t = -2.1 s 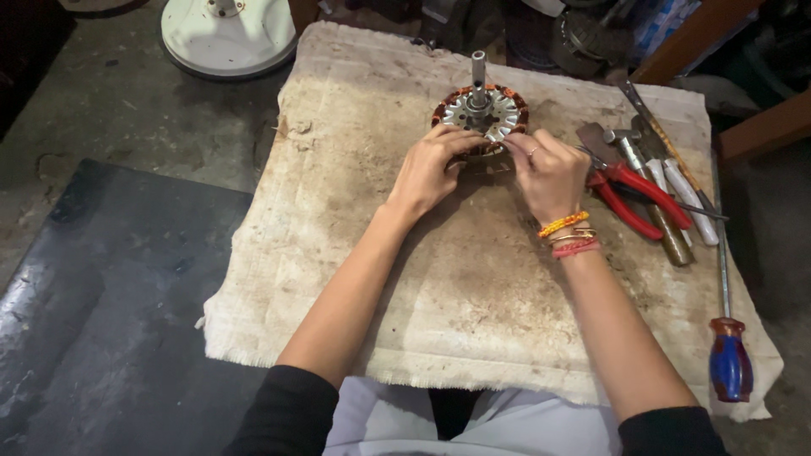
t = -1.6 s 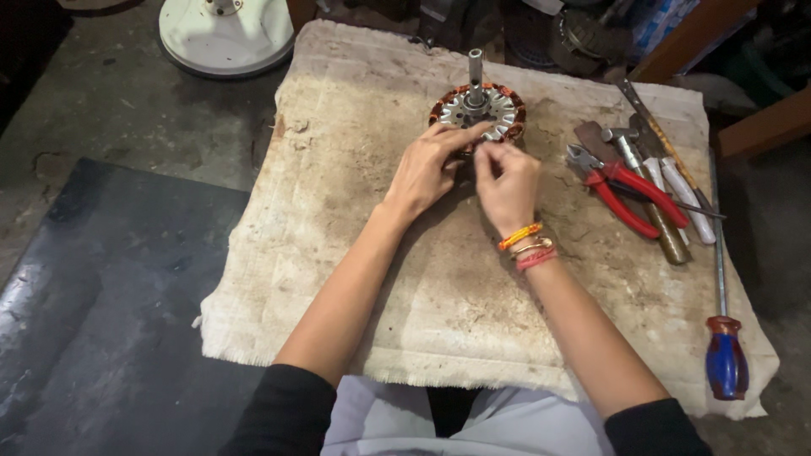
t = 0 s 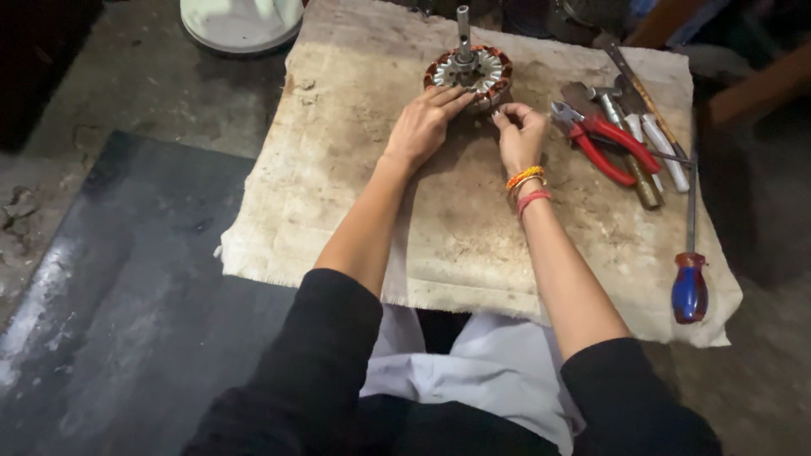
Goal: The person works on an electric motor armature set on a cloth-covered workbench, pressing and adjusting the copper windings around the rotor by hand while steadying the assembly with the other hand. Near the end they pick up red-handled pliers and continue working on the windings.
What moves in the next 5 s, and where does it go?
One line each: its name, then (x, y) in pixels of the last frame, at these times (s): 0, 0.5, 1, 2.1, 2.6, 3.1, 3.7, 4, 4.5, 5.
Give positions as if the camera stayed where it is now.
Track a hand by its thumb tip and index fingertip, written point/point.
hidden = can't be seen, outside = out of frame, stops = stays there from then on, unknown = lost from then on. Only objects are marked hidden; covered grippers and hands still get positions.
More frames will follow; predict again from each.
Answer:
red-handled cutting pliers: (596, 136) (596, 136) (596, 136) (596, 136) (596, 136) (596, 136) (596, 136) (595, 141) (586, 120) (515, 124)
left hand: (444, 114)/(473, 89) (445, 115)/(472, 92) (447, 128)/(471, 101) (443, 129)/(471, 103) (438, 128)/(467, 83) (438, 135)/(467, 101) (436, 131)/(467, 107) (445, 129)/(469, 109) (456, 135)/(471, 113) (456, 136)/(469, 116)
right hand: (492, 102)/(492, 99) (510, 104)/(509, 100) (513, 105)/(516, 101) (494, 101)/(495, 97) (485, 97)/(482, 84) (453, 140)/(449, 120) (500, 152)/(504, 132) (584, 169)/(618, 116) (590, 151)/(609, 108) (523, 159)/(543, 106)

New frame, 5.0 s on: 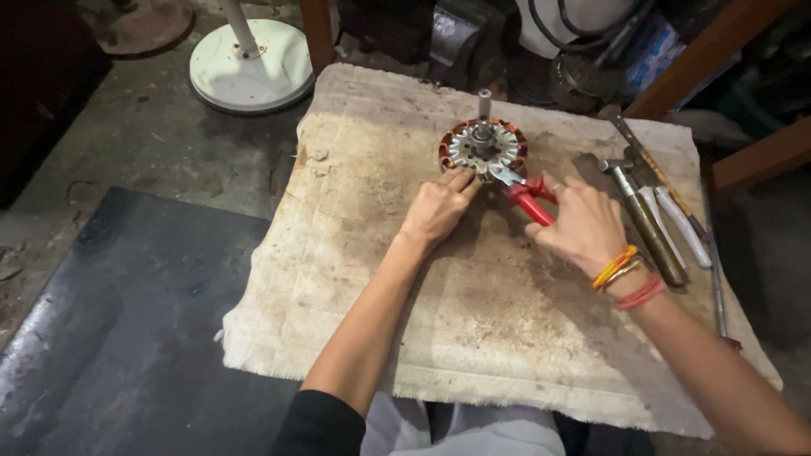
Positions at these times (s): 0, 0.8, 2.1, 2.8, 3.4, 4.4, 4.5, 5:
red-handled cutting pliers: (530, 194) (520, 190) (593, 220) stops
small black-handled screwdriver: hidden hidden hidden (661, 164) (556, 206) (515, 208) (522, 186) (510, 188)
right hand: (533, 222)/(550, 170) (525, 218)/(547, 177) (618, 208)/(617, 192) (613, 167)/(632, 150) (535, 198)/(533, 186) (496, 196)/(494, 180) (501, 183)/(498, 170) (493, 187)/(486, 173)

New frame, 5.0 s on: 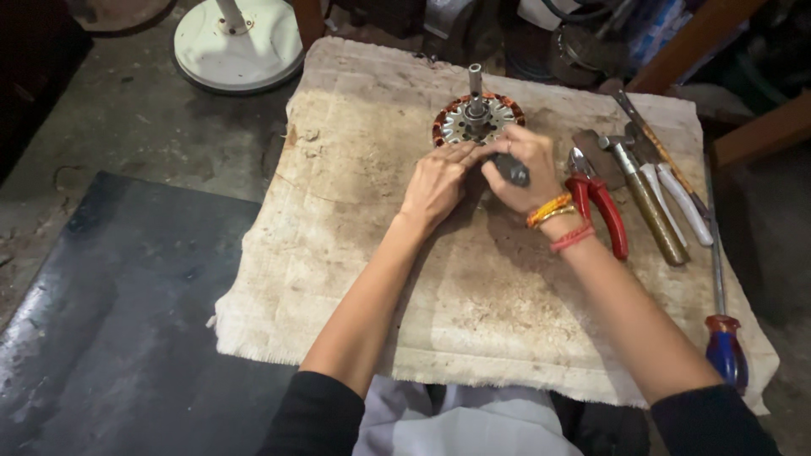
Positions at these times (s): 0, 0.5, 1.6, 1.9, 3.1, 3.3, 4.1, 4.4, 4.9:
small black-handled screwdriver: (508, 167) (535, 206) (620, 183) stops
left hand: (458, 178)/(482, 146) (463, 177)/(484, 146) (465, 172)/(484, 141) (464, 170)/(481, 144) (457, 177)/(481, 119) (449, 175)/(481, 130) (463, 179)/(479, 145) stops
right hand: (490, 167)/(483, 152) (528, 190)/(520, 180) (485, 182)/(484, 172) (498, 182)/(493, 169) (474, 180)/(478, 138) (470, 183)/(474, 144) (480, 183)/(476, 176) stops

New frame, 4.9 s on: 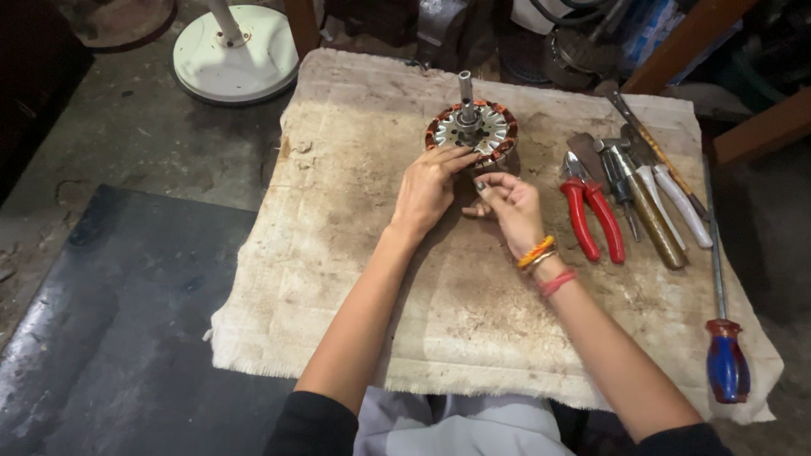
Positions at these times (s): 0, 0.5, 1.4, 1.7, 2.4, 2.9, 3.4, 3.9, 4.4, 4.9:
right hand: (482, 187)/(477, 182) (479, 180)/(483, 182) (507, 178)/(497, 180) (511, 190)/(505, 191) (519, 170)/(514, 172) (547, 176)/(539, 168) (528, 163)/(532, 161) (505, 139)/(512, 139) (485, 135)/(498, 135) (481, 191)/(474, 168)

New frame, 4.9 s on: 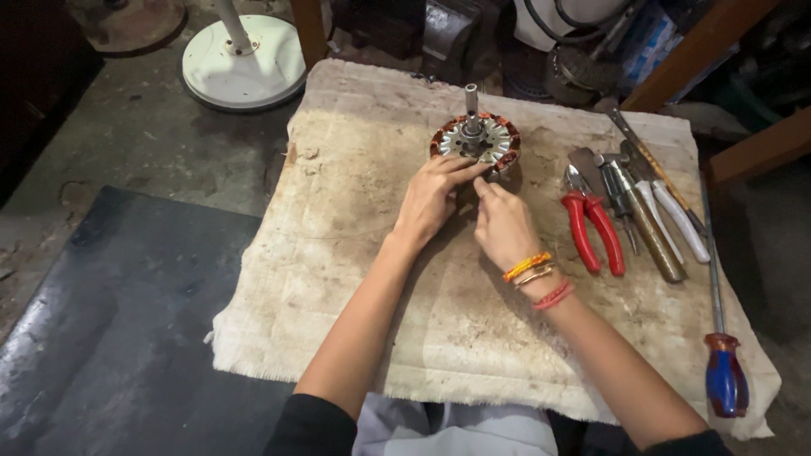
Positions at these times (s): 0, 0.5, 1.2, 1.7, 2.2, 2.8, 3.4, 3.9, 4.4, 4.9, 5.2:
right hand: (482, 201)/(475, 179) (489, 209)/(482, 196) (528, 177)/(513, 170) (491, 188)/(480, 156) (474, 194)/(470, 183) (499, 194)/(497, 186) (526, 181)/(512, 182) (504, 191)/(501, 156) (477, 190)/(479, 159) (479, 198)/(477, 194) (487, 195)/(486, 200)

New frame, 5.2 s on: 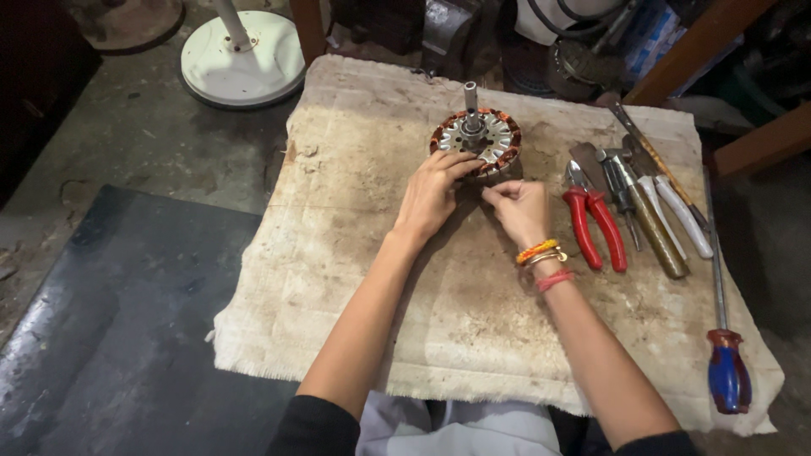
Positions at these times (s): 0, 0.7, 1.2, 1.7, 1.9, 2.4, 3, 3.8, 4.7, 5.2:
right hand: (488, 191)/(487, 196) (517, 205)/(506, 209) (482, 192)/(484, 174) (481, 201)/(470, 184) (487, 203)/(474, 187) (525, 182)/(524, 174) (504, 185)/(495, 160) (478, 197)/(473, 182) (499, 194)/(499, 183) (507, 189)/(497, 183)

